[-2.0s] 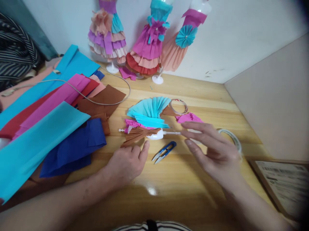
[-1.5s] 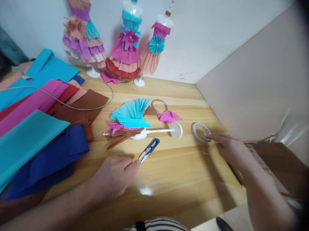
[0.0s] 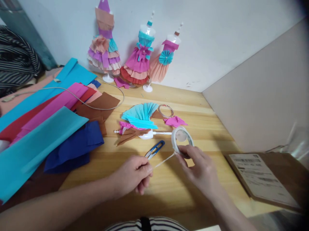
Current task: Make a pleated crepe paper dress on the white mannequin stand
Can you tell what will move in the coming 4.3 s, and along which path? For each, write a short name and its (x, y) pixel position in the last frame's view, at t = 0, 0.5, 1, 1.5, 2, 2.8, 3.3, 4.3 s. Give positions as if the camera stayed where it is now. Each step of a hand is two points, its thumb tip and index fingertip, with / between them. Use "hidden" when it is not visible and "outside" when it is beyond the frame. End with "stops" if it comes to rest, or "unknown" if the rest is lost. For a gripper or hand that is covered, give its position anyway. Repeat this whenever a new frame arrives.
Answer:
white tape roll: (182, 142) (180, 159) (186, 161) (194, 167) (184, 162) (175, 175) (181, 163) (177, 173)
left hand: (156, 167)/(149, 178) (159, 170)/(150, 177) (159, 174)/(150, 182) (154, 183)/(152, 190) (158, 185)/(154, 193) (157, 209)/(154, 223) outside (153, 184)/(148, 194)
right hand: (178, 153)/(177, 153) (171, 165)/(173, 167) (176, 166)/(179, 172) (190, 166)/(186, 167) (196, 166)/(190, 163) (193, 185)/(184, 179) (178, 175)/(180, 174) (191, 176)/(187, 172)

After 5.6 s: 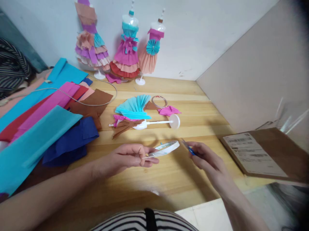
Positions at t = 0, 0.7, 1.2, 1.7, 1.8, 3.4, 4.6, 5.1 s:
white tape roll: (164, 150) (162, 148) (163, 149) (162, 148) (162, 147) (163, 154) (170, 176) (198, 135)
blue thread snips: (189, 149) (166, 173) (165, 170) (162, 169) (161, 169) (193, 165) (186, 160) (216, 136)
left hand: (143, 163)/(141, 164) (144, 162)/(144, 166) (144, 163)/(144, 169) (149, 168)/(143, 174) (149, 169)/(142, 175) (145, 166)/(144, 175) (145, 156)/(143, 163) (146, 155)/(140, 165)
right hand: (191, 155)/(186, 147) (167, 169)/(157, 174) (166, 168)/(158, 174) (166, 167)/(157, 173) (165, 167)/(157, 174) (198, 173)/(182, 149) (181, 163)/(175, 152) (212, 136)/(210, 132)

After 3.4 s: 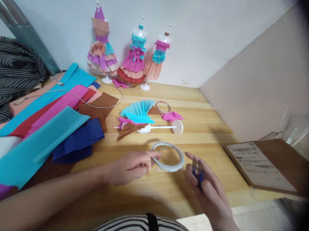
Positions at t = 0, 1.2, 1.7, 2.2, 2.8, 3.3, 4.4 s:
white tape roll: (168, 157) (175, 178) (201, 142) (197, 141) stops
blue thread snips: (197, 171) (190, 166) (220, 144) (197, 149) (164, 156) stops
small magenta crepe paper piece: (172, 116) (172, 116) (172, 116) (172, 116) (172, 116) (172, 116) (154, 142)
left hand: (149, 169)/(148, 178) (148, 160)/(146, 166) (150, 158)/(143, 168) (149, 157)/(145, 168) (148, 157)/(144, 167) (148, 157)/(144, 168) (146, 150)/(144, 163)
right hand: (202, 179)/(186, 155) (184, 168)/(178, 158) (216, 143)/(214, 140) unknown

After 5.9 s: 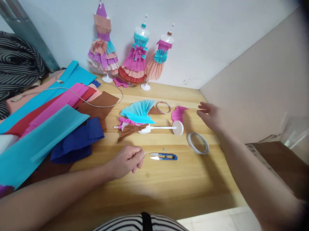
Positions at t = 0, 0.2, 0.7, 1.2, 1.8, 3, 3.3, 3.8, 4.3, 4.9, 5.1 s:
white tape roll: (198, 143) (198, 143) (200, 146) (194, 158) (166, 165) (172, 158) (171, 158) (168, 156) (167, 156) (172, 169) (178, 174)
blue thread snips: (164, 157) (164, 157) (164, 157) (164, 157) (164, 157) (168, 186) (168, 177) (166, 172) (173, 178) (199, 162) (199, 162)
thin white tape strip: hidden hidden hidden hidden hidden hidden hidden (156, 160) (156, 162) (153, 179) (155, 184)
left hand: (147, 152)/(139, 166) (148, 152)/(140, 167) (156, 175)/(148, 181) (153, 157)/(154, 153) (153, 172)/(150, 179) (148, 160)/(146, 164) (150, 163)/(147, 168) (153, 164)/(147, 170) (149, 160)/(146, 164) (155, 177)/(149, 183) (158, 180)/(151, 186)
right hand: (197, 112)/(198, 105) (192, 136)/(191, 135) (200, 152)/(199, 153) (202, 171)/(198, 171) (176, 169)/(174, 170) (170, 179)/(157, 187) (170, 172)/(160, 179) (167, 170)/(164, 178) (176, 185)/(170, 180) (186, 178)/(178, 160) (197, 183)/(190, 183)

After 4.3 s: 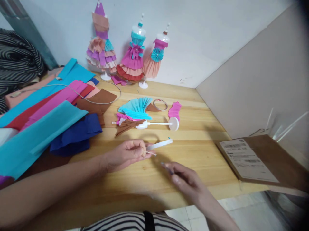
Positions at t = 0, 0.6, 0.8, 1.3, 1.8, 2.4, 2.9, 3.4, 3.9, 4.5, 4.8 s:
white tape roll: (160, 145) (164, 157) (171, 163) (191, 131) stops
blue thread snips: (168, 168) (192, 154) (192, 154) (192, 154) (192, 154) hidden hidden hidden hidden hidden hidden
thin white tape strip: (151, 153) (148, 168) (150, 172) (145, 140) (146, 140) (146, 137) (139, 131) (134, 125) stops
left hand: (144, 151)/(142, 155) (150, 167)/(144, 172) (152, 169)/(146, 175) (143, 140)/(140, 147) (143, 141)/(138, 149) (142, 139)/(139, 147) (140, 133)/(138, 142) (134, 131)/(136, 133) (134, 132)/(136, 134) (133, 131)/(135, 133) (135, 130)/(138, 132)
right hand: (170, 175)/(165, 171) (180, 169)/(173, 152) (190, 172)/(183, 173) (197, 139)/(193, 137) (196, 137)/(196, 137) (153, 136)/(151, 133) (142, 125)/(145, 129) (137, 119)/(136, 122) (138, 120)/(135, 123) (135, 120)/(135, 122) (136, 119)/(135, 121)

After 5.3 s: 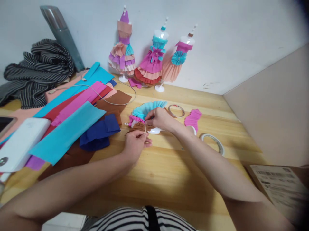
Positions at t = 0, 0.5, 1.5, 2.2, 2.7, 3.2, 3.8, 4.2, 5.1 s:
white mannequin stand with brown and pink pleats: (153, 129) (152, 127) (160, 117) (163, 115) (162, 115) (162, 114) (162, 113) (162, 113) (158, 111)
thin white tape strip: (145, 127) (146, 121) (160, 109) (165, 107) (164, 108) (165, 105) (161, 106) (161, 106) hidden
left hand: (148, 134)/(150, 135) (147, 127)/(148, 129) (157, 114)/(156, 115) (163, 111)/(158, 116) (160, 111)/(158, 109) (158, 108)/(160, 105) (160, 109)/(154, 110) (162, 109)/(155, 110) (162, 113)/(161, 110)
right hand: (148, 123)/(145, 124) (147, 119)/(148, 120) (162, 107)/(163, 107) (165, 104)/(166, 107) (165, 104)/(167, 107) (167, 103)/(169, 105) (165, 103)/(167, 104) (164, 103)/(166, 104) (161, 107)/(163, 104)

